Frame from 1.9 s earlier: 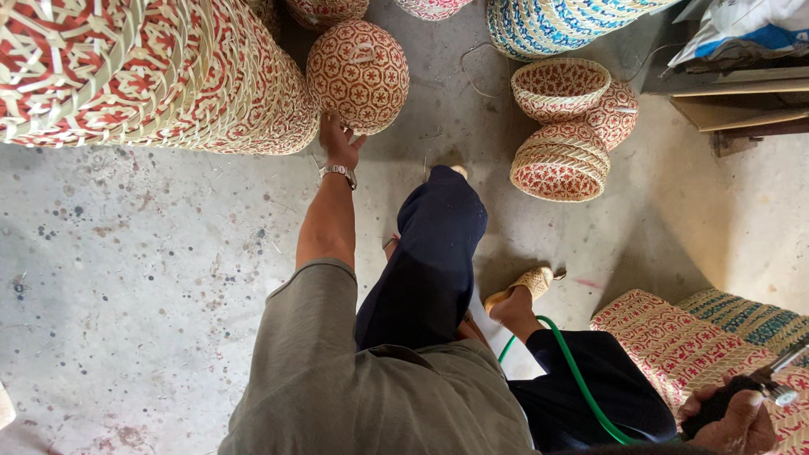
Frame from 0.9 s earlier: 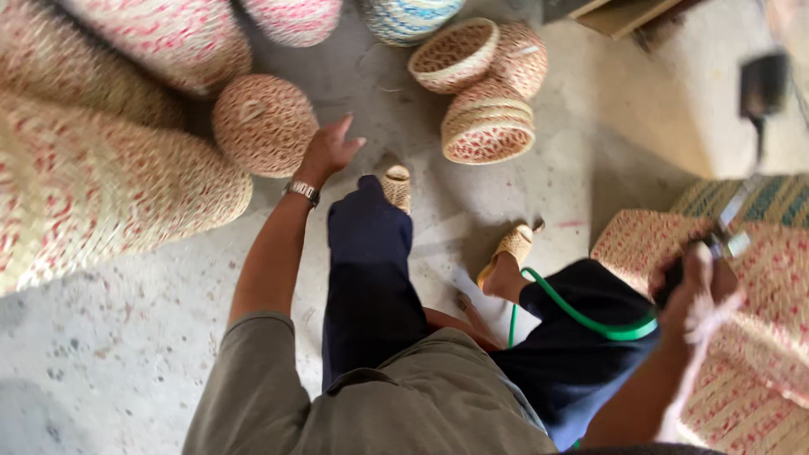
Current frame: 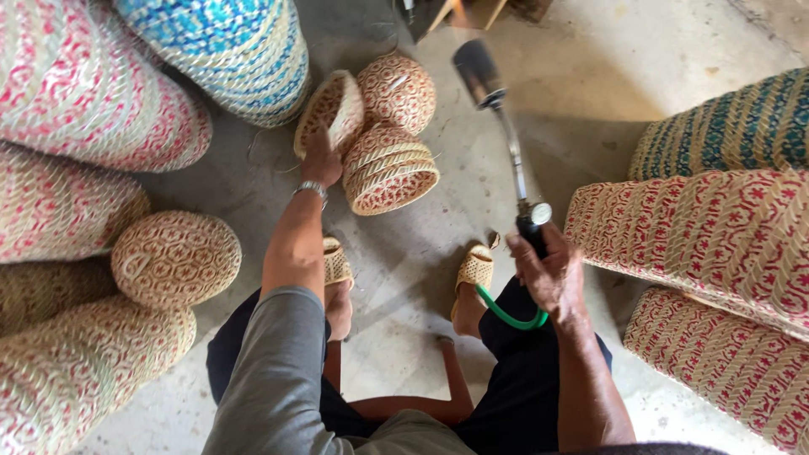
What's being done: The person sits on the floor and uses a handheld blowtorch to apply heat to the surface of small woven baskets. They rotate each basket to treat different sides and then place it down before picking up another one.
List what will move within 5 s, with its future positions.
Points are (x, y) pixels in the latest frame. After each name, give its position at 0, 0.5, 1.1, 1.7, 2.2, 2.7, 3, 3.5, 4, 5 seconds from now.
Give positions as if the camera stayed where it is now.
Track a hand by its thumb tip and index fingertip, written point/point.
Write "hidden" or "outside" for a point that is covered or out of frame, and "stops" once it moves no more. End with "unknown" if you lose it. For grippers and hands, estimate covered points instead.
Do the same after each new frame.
gas blowtorch with green hose: (516, 158) (500, 162) (526, 187) (482, 247) (466, 349) (467, 354) (488, 368) (474, 369) (446, 366) (429, 362)
small red-patterned woven basket: (331, 115) (329, 207) (381, 280) (348, 243) (218, 192) (201, 191) (233, 219) (230, 206) (243, 192) (231, 184)
left hand: (339, 152)/(321, 122) (343, 228)/(333, 212) (356, 307)/(358, 299) (286, 322)/(301, 322) (106, 353)/(129, 302) (83, 365)/(107, 312) (84, 374)/(118, 352) (133, 351)/(165, 341) (150, 315)/(165, 293) (161, 308)/(174, 273)
right hand: (511, 237)/(517, 244) (498, 235)/(510, 240) (518, 248)/(520, 256) (498, 294)/(498, 305) (515, 402)/(520, 413) (512, 406)/(516, 418) (530, 417)/(534, 424) (517, 421)/(528, 420) (505, 407)/(517, 412) (485, 402)/(497, 408)

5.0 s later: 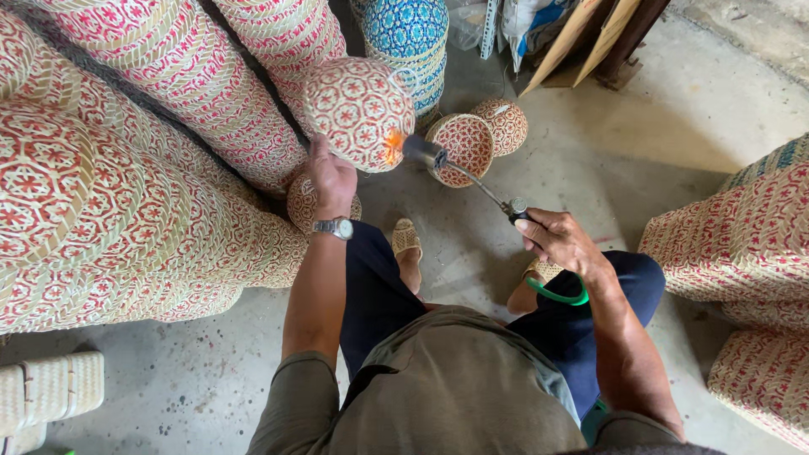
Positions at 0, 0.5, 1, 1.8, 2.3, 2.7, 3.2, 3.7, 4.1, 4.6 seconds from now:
gas blowtorch with green hose: (480, 187) (496, 148) (496, 185) (502, 160) (492, 125) (522, 113) (532, 130) (485, 161) (449, 199) (443, 185)
small red-patterned woven basket: (359, 112) (392, 143) (368, 111) (356, 113) (400, 121) (427, 136) (474, 207) (433, 156) (399, 133) (389, 127)
left hand: (316, 135)/(329, 119) (353, 146)/(363, 160) (329, 130)/(340, 114) (385, 174)/(388, 160) (404, 194)/(416, 177) (441, 211)/(450, 192) (441, 184)/(419, 158) (393, 190)/(396, 182) (373, 182)/(365, 169) (370, 182)/(355, 169)
right hand: (519, 223)/(529, 240) (538, 186)/(546, 207) (533, 216)/(541, 235) (535, 202)/(543, 216) (521, 169)/(528, 182) (501, 175)/(524, 185) (526, 189)/(544, 196) (513, 202)/(519, 216) (482, 227)/(490, 228) (473, 222)/(485, 224)

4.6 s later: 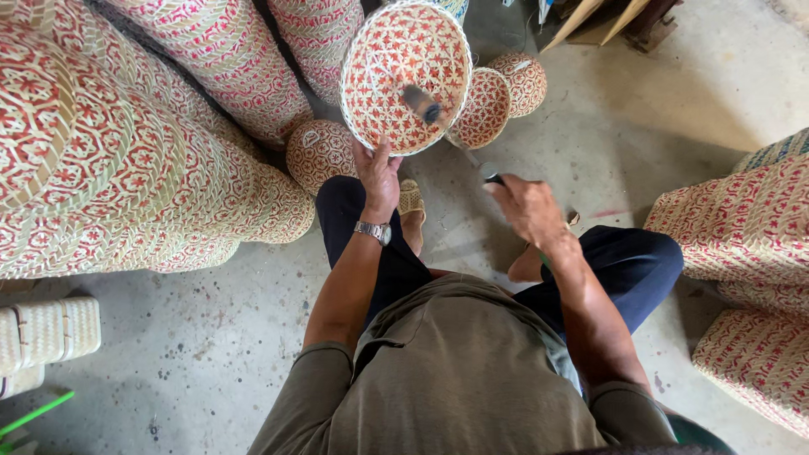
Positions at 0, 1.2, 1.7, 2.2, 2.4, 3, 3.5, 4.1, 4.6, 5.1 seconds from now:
gas blowtorch with green hose: (463, 148) (525, 142) (509, 126) (515, 137) (480, 157) (562, 164) (558, 155) (546, 156) (555, 150) (566, 127)
small red-patterned woven basket: (406, 78) (397, 79) (449, 112) (455, 110) (460, 113) (416, 114) (403, 102) (414, 128) (402, 99) (314, 87)
left hand: (382, 140)/(366, 125) (372, 129)/(354, 117) (405, 138)/(398, 130) (409, 124)/(408, 115) (411, 125)/(412, 118) (365, 94)/(360, 88) (378, 59)/(376, 33) (414, 100)/(412, 72) (347, 99)/(353, 76) (270, 111)/(268, 96)
right hand: (492, 191)/(504, 194) (549, 182)/(554, 201) (537, 166)/(545, 181) (533, 181)/(551, 192) (513, 185)/(530, 191) (597, 199)/(601, 233) (602, 193)/(601, 226) (584, 191)/(586, 224) (581, 175)/(583, 209) (584, 170)/(577, 196)

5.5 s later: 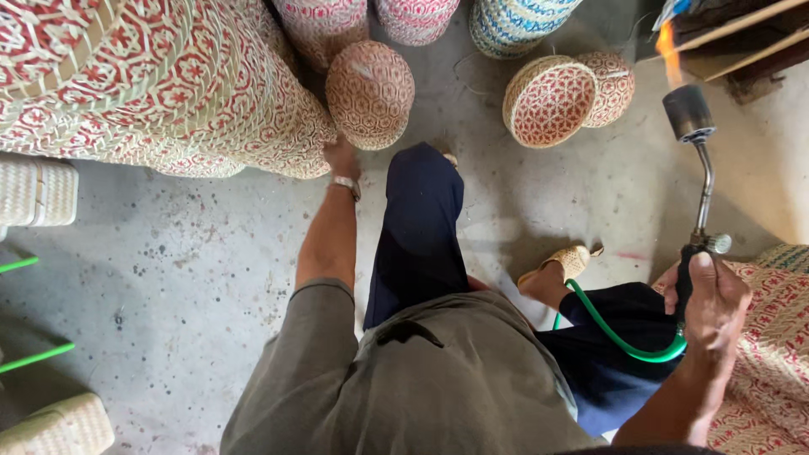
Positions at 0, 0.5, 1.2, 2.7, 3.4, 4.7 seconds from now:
gas blowtorch with green hose: (704, 196) (773, 158) (764, 109) (653, 127) (645, 166) (622, 215)
small red-patterned woven basket: (551, 102) (551, 102) (538, 99) (515, 169) (498, 184) (468, 99)
small red-patterned woven basket: hidden hidden hidden (600, 167) (580, 221) (535, 250)
small red-patterned woven basket: hidden hidden hidden (649, 162) (569, 336) (569, 336)
left hand: (344, 125)/(342, 129) (406, 99)/(399, 92) (566, 70)/(561, 89) (560, 179)/(565, 175) (545, 205)/(549, 202) (459, 106)/(456, 121)
right hand: (703, 253)/(672, 276) (741, 211)/(717, 226) (710, 168)/(717, 173) (598, 181)/(639, 186) (593, 206)/(614, 216) (647, 278)/(641, 296)

